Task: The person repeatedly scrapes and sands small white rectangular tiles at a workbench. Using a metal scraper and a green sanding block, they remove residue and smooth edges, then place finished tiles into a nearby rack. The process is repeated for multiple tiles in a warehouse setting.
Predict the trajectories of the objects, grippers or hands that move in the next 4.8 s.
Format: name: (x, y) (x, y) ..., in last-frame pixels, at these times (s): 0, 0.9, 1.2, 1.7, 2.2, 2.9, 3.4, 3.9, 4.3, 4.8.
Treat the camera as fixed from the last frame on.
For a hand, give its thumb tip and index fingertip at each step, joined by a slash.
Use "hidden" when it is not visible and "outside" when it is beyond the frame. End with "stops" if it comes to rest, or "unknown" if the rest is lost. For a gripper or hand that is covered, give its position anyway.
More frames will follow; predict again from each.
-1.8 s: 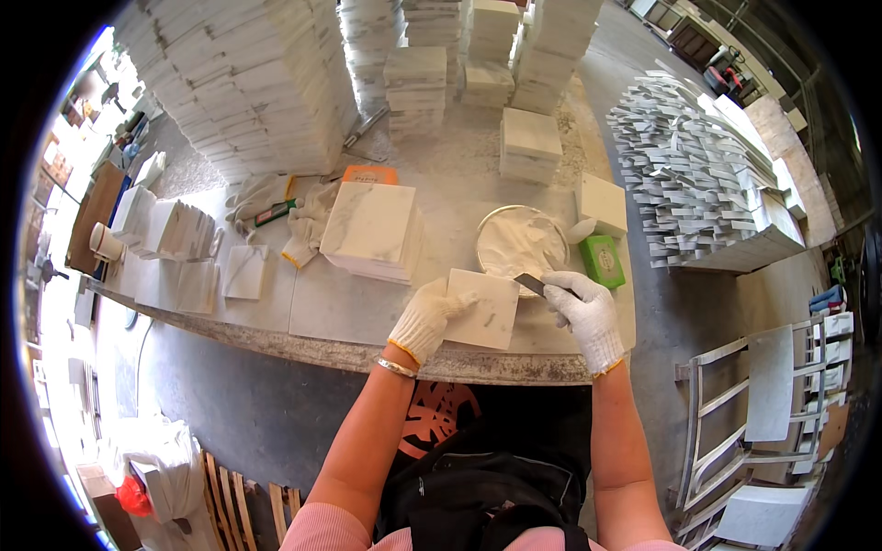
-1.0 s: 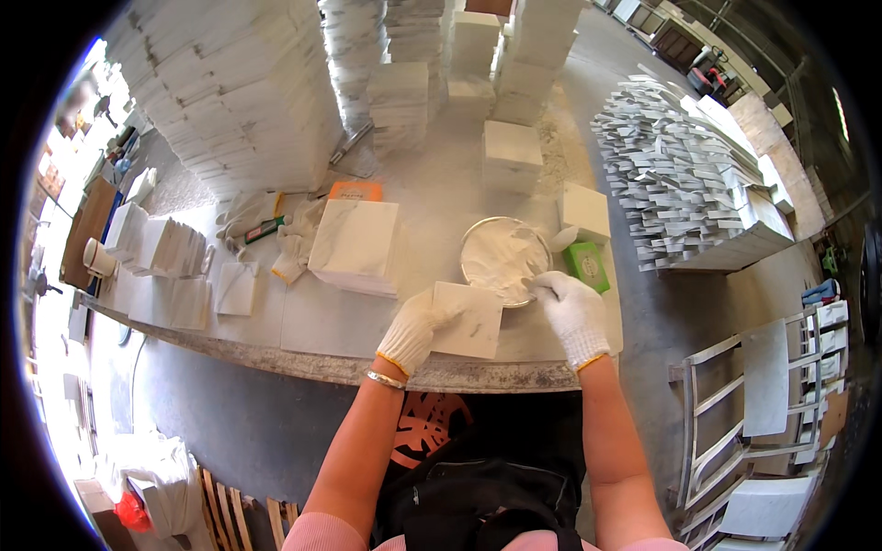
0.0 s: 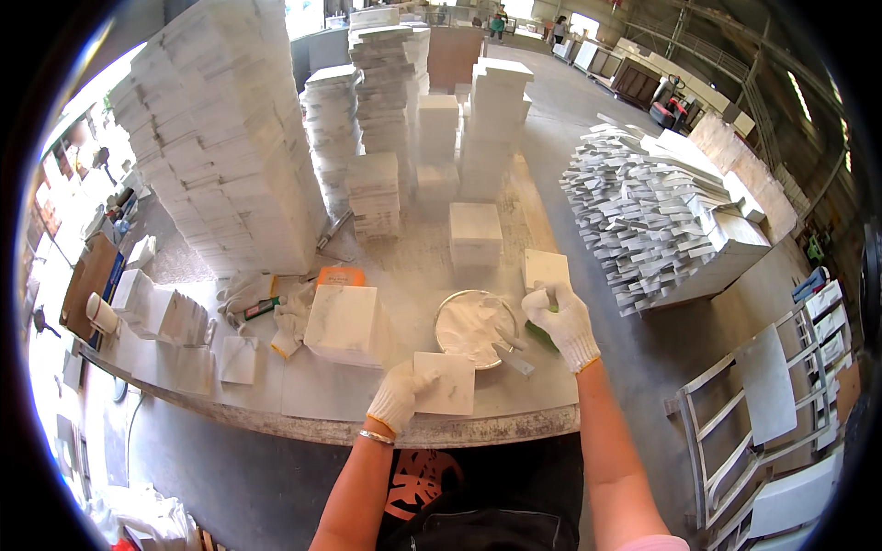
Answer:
white square marble tile: (442, 383) (449, 383) (450, 382) (450, 381) (450, 382) (449, 383) (443, 382) (443, 381) (437, 350) (440, 361)
small white glue bottle: (539, 299) (520, 352) (517, 352) (517, 350) (516, 350) (555, 316) (531, 301) (524, 304) stops
left hand: (436, 371)/(439, 366) (440, 370)/(442, 367) (442, 371)/(442, 368) (445, 371)/(443, 368) (443, 371)/(442, 367) (440, 371)/(440, 369) (434, 372)/(437, 362) (435, 368)/(438, 359) (436, 342)/(430, 330) (441, 360)/(430, 348)
right hand: (532, 311)/(541, 293) (516, 366)/(513, 350) (514, 366)/(512, 347) (511, 366)/(510, 351) (511, 364)/(510, 350) (552, 324)/(553, 307) (532, 305)/(539, 293) (538, 311)/(538, 291) (536, 346)/(540, 338) (517, 340)/(523, 332)

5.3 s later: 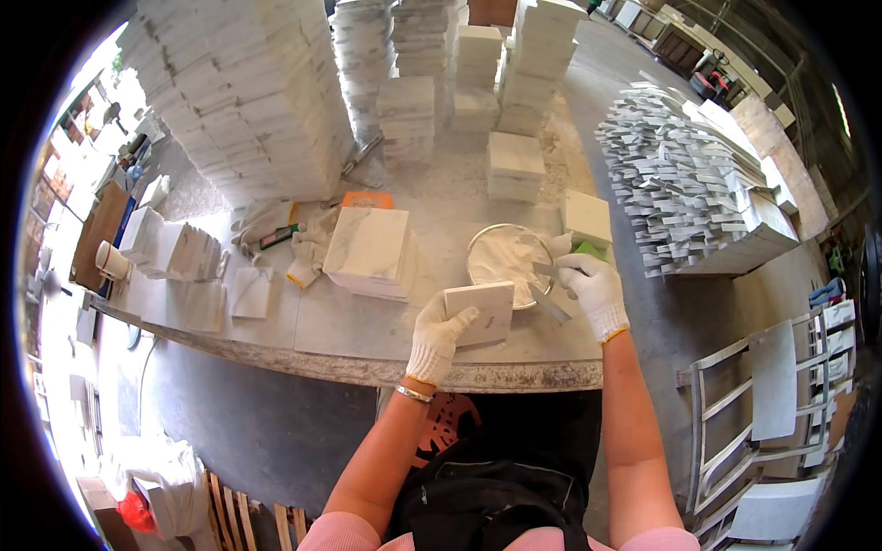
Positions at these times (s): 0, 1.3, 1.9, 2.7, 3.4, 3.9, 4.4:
metal scraper blade: (549, 270) (537, 283) (539, 281) (533, 284) (549, 282) stops
small white glue bottle: (560, 245) (560, 245) (560, 245) (560, 245) (560, 245) (561, 246) (568, 266)
right hand: (564, 270)/(559, 267) (562, 287)/(556, 279) (564, 290)/(558, 280) (562, 290)/(556, 281) (568, 278)/(566, 274) (561, 253)/(573, 238) (568, 280)/(563, 256)

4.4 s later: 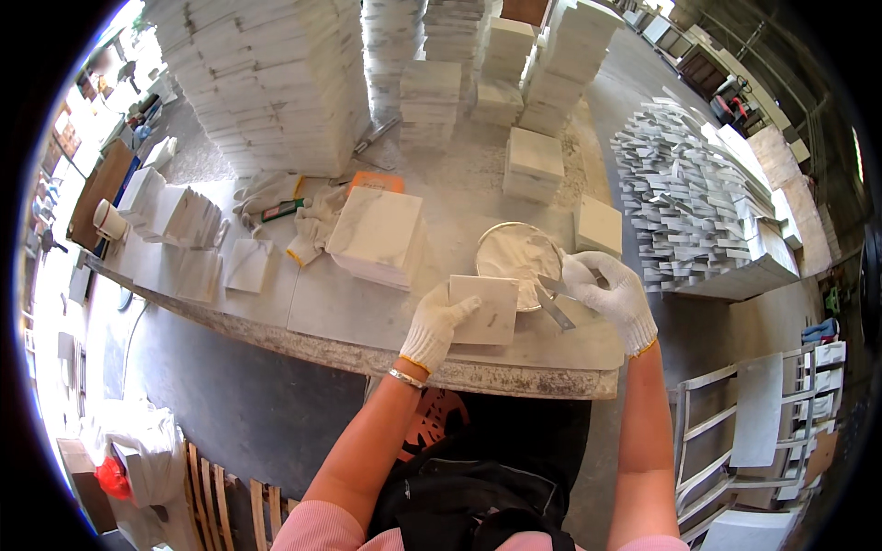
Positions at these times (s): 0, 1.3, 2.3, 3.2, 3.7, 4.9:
small white glue bottle: (577, 273) (561, 289) (585, 258) (574, 256) stops
right hand: (576, 287)/(573, 262) (559, 299)/(556, 283) (584, 267)/(585, 251) (598, 274)/(601, 253) (575, 283)/(573, 263) (562, 284)/(561, 278)

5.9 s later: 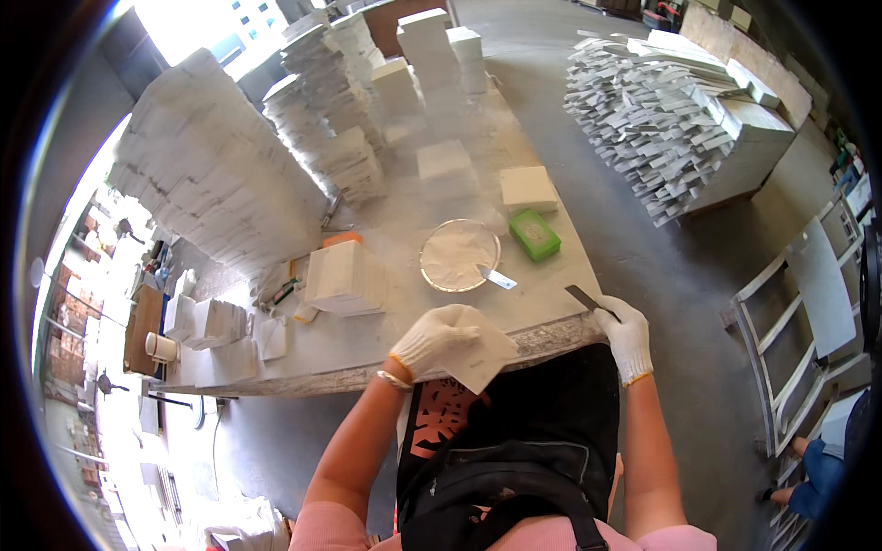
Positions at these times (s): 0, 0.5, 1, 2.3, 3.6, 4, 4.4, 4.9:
white square marble tile: (477, 353) (554, 314) (552, 310) (590, 291) stops
metal scraper blade: (584, 299) (608, 331) (592, 332) (611, 291) (612, 295) (611, 292) stops
left hand: (479, 329)/(481, 318) (562, 303)/(557, 279) (556, 337)/(548, 294) (590, 323)/(589, 280) stops
right hand: (604, 312)/(604, 299) (613, 341)/(612, 341) (601, 349)/(603, 334) (626, 302)/(619, 293) (629, 309)/(623, 298) (624, 309)/(619, 298) (619, 294)/(609, 288) (622, 307)/(613, 296)

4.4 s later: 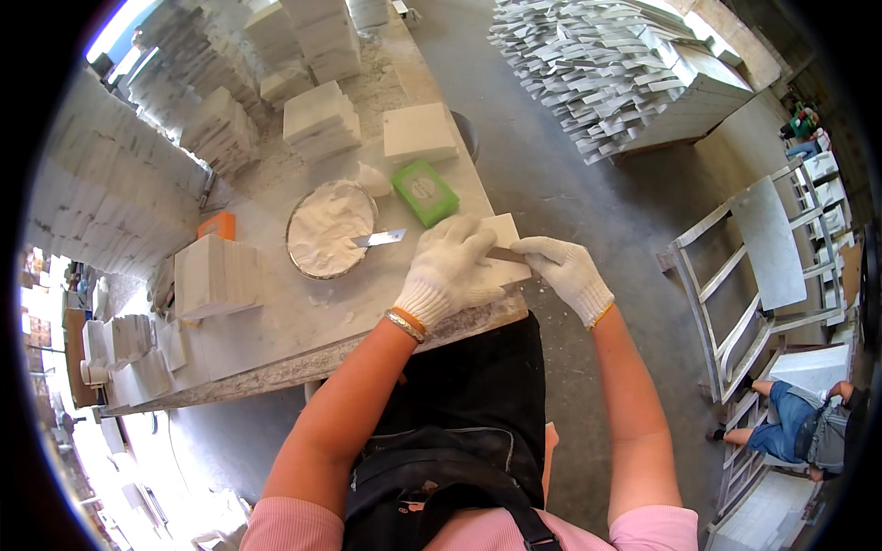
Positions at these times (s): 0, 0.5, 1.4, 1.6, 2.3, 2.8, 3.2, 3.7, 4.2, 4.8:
white square marble tile: (492, 253) (492, 254) (492, 255) (492, 255) (491, 255) (492, 255) (466, 260) (431, 280) (433, 279) (436, 296)
metal scraper blade: (507, 255) (511, 259) (512, 256) (517, 264) (512, 269) (514, 289) (551, 272) (538, 284) (492, 287) (494, 302)
left hand: (496, 287)/(487, 242) (495, 288)/(487, 242) (494, 292)/(488, 240) (492, 291)/(488, 241) (495, 285)/(487, 240) (493, 287)/(486, 233) (474, 296)/(458, 242) (445, 318)/(420, 260) (455, 314)/(423, 263) (436, 332)/(432, 266)
right hand: (529, 256)/(517, 247) (535, 270)/(523, 257) (537, 265)/(528, 251) (540, 274)/(529, 259) (536, 273)/(526, 260) (539, 301)/(530, 282) (551, 293)/(553, 281) (541, 300)/(547, 303) (506, 302)/(503, 294) (492, 325)/(499, 304)

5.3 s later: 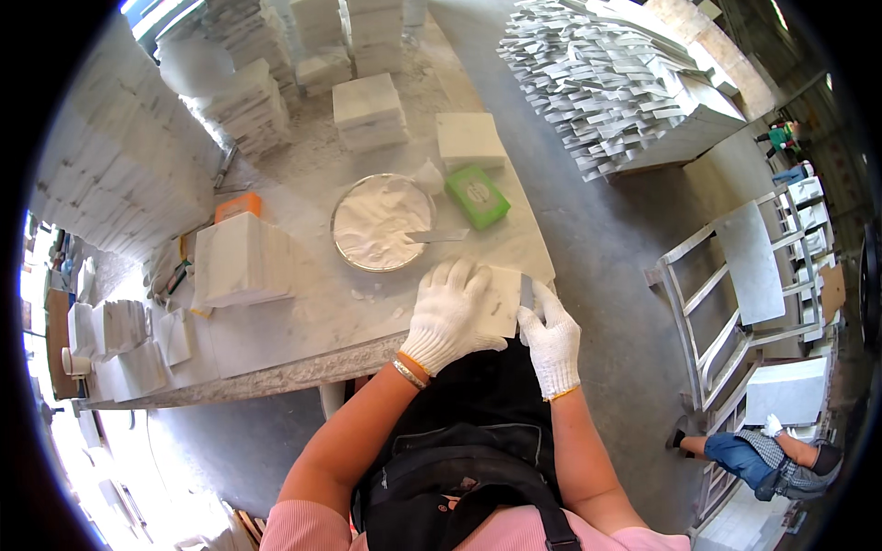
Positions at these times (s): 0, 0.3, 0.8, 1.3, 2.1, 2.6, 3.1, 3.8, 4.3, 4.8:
white square marble tile: (487, 300) (489, 301) (490, 302) (488, 302) (485, 303) (487, 300) (483, 301) (479, 276) (502, 274) (476, 278)
metal scraper blade: (526, 293) (527, 293) (529, 291) (527, 290) (511, 283) (526, 285) (501, 288) (551, 266) (562, 283) (557, 268)
left hand: (495, 339)/(486, 272) (494, 341)/(486, 273) (494, 343)/(486, 274) (494, 342)/(487, 274) (492, 343)/(485, 277) (492, 341)/(484, 276) (492, 338)/(485, 274) (500, 310)/(471, 251) (505, 308)/(512, 247) (493, 311)/(480, 252)
right hand: (523, 311)/(533, 286) (525, 312)/(533, 285) (527, 309)/(535, 284) (526, 308)/(533, 283) (519, 300)/(522, 274) (527, 302)/(534, 280) (511, 301)/(509, 277) (557, 273)/(557, 262) (573, 297)/(571, 284) (561, 289)/(563, 271)

